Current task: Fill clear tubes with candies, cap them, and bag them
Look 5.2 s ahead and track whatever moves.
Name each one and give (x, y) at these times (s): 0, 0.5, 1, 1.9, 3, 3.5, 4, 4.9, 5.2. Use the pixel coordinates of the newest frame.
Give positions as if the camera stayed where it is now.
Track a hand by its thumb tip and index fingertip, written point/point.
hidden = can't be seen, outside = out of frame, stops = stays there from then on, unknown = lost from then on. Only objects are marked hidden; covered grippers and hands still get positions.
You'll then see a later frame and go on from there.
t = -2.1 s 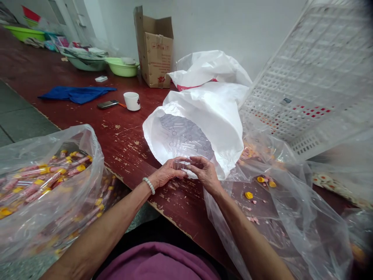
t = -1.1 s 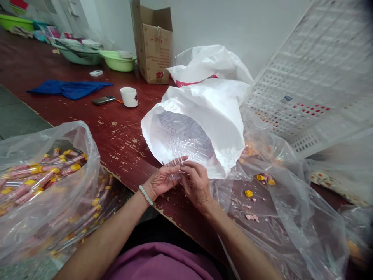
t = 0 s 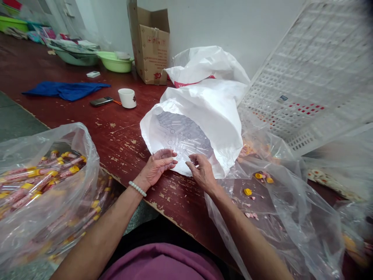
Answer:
bunch of clear tubes: (164, 158) (185, 164) (209, 182) (213, 184) (222, 194) (209, 182) (216, 186) (222, 193) (219, 192)
left hand: (175, 159)/(173, 152) (198, 171)/(192, 159) (220, 195)/(218, 180) (224, 197)/(220, 185) (224, 208)/(228, 197) (217, 195)/(213, 185) (224, 200)/(223, 187) (227, 208)/(227, 198) (225, 210)/(228, 200)
right hand: (187, 163)/(189, 158) (229, 178)/(225, 174) (263, 177)/(258, 172) (261, 176)/(255, 172) (240, 208)/(240, 193) (254, 174)/(248, 170) (254, 173)/(251, 173) (234, 207)/(235, 186) (217, 207)/(223, 188)

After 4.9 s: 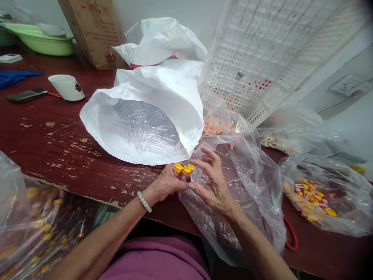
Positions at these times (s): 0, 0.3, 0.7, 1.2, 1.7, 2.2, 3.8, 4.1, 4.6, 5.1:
bunch of clear tubes: (183, 173) (178, 174) (174, 172) (171, 172) (179, 178) (184, 184) outside hidden hidden hidden
bunch of clear tubes: hidden hidden hidden hidden hidden hidden hidden (110, 182) (134, 185) (115, 168)
left hand: (188, 186)/(188, 177) (185, 189)/(187, 179) (184, 183)/(185, 173) (181, 183)/(180, 170) (186, 190)/(186, 176) (184, 193)/(191, 181) outside (86, 205)/(87, 165) (140, 192)/(146, 176) (124, 162)/(128, 155)
right hand: (188, 184)/(189, 164) (177, 188)/(179, 169) (202, 171)/(204, 159) (189, 143)/(191, 138) (212, 163)/(212, 161) (213, 166)/(211, 158) (160, 151)/(160, 146) (133, 179)/(117, 172) (168, 149)/(159, 142) (158, 136)/(161, 131)

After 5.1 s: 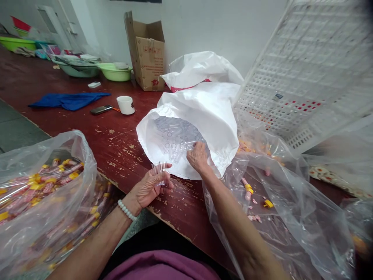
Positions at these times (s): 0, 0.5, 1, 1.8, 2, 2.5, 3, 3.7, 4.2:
bunch of clear tubes: (161, 176) (156, 174) (179, 182) (205, 191) (208, 191) (217, 203) (203, 193) (210, 198) (214, 203)
left hand: (170, 173)/(170, 166) (166, 168)/(169, 168) (182, 181)/(184, 171) (216, 208)/(213, 188) (217, 209)/(217, 190) (216, 213)/(227, 200) (207, 211)/(211, 195) (212, 211)/(219, 196) (214, 219)/(221, 203)
right hand: (192, 151)/(194, 146) (182, 154)/(182, 148) (183, 181)/(183, 167) (247, 180)/(247, 182) (248, 178)/(247, 178) (226, 201)/(226, 194) (255, 197)/(240, 186) (258, 195)/(255, 191) (235, 204)/(233, 194)

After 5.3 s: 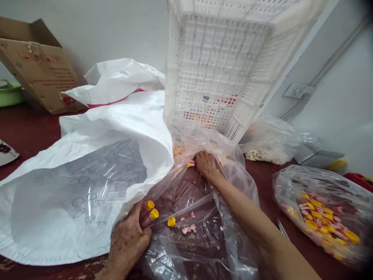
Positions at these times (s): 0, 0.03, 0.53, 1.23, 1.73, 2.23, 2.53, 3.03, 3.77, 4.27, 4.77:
bunch of clear tubes: (146, 215) (146, 214) (131, 221) (136, 215) (134, 248) outside outside outside outside outside outside
left hand: (143, 224)/(143, 199) (142, 223)/(142, 198) (143, 222)/(130, 202) (144, 224)/(135, 199) (139, 268)/(140, 227) outside/(144, 274) outside outside outside outside outside

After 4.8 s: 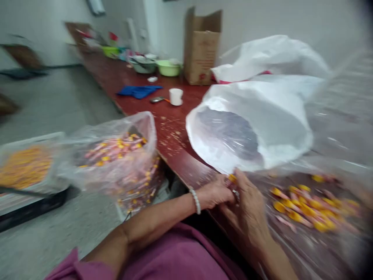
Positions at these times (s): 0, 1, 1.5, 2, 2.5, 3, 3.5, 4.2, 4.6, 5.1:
bunch of clear tubes: (233, 184) (120, 140) hidden hidden hidden hidden hidden hidden hidden hidden
bunch of clear tubes: hidden hidden hidden hidden (204, 138) (193, 141) (201, 144) (226, 166) (241, 179) (245, 189)
left hand: (232, 203)/(236, 193) (129, 141)/(118, 135) (175, 132)/(184, 128) (198, 138)/(206, 136) (205, 146)/(210, 138) (201, 144)/(201, 135) (209, 154)/(208, 140) (234, 179)/(231, 161) (252, 199)/(247, 177) (260, 212)/(253, 187)
right hand: (218, 197)/(229, 170) (225, 149)/(224, 143) (227, 152)/(227, 148) (231, 153)/(230, 149) (226, 150)/(223, 143) (224, 151)/(215, 147) (212, 160)/(211, 151) (281, 190)/(276, 185) (294, 205)/(290, 195) (288, 201)/(282, 199)

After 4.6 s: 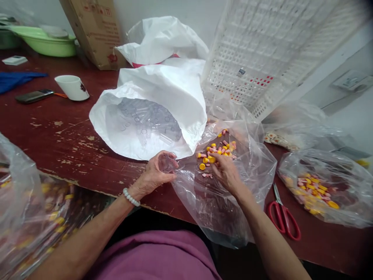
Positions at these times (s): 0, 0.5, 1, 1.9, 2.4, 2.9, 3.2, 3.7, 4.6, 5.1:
bunch of clear tubes: (167, 163) (171, 171) (178, 172) (189, 177) (174, 173) (180, 173) (183, 176) (187, 174) (181, 172) (188, 177)
yellow cap with pink candy: hidden (194, 164) (185, 172) (198, 182) (183, 174) (189, 174) hidden hidden (190, 171) hidden
yellow cap with pink candy: hidden hidden hidden (196, 171) (175, 165) (182, 165) (185, 166) (191, 166) (183, 162) (187, 169)
yellow cap with pink candy: hidden hidden hidden hidden hidden (202, 158) (191, 173) (190, 176) (182, 171) (191, 182)
left hand: (179, 177)/(173, 159) (184, 186)/(179, 166) (186, 184)/(183, 168) (191, 187)/(193, 173) (183, 186)/(179, 170) (186, 185)/(182, 168) (190, 187)/(187, 171) (189, 186)/(190, 171) (186, 181)/(182, 165) (189, 189)/(192, 173)
right hand: (210, 163)/(207, 157) (199, 166)/(196, 166) (176, 192)/(185, 172) (205, 175)/(202, 161) (206, 159)/(200, 156) (204, 158)/(205, 153) (196, 177)/(196, 170) (197, 178)/(188, 171) (205, 158)/(203, 158) (193, 170)/(189, 168)

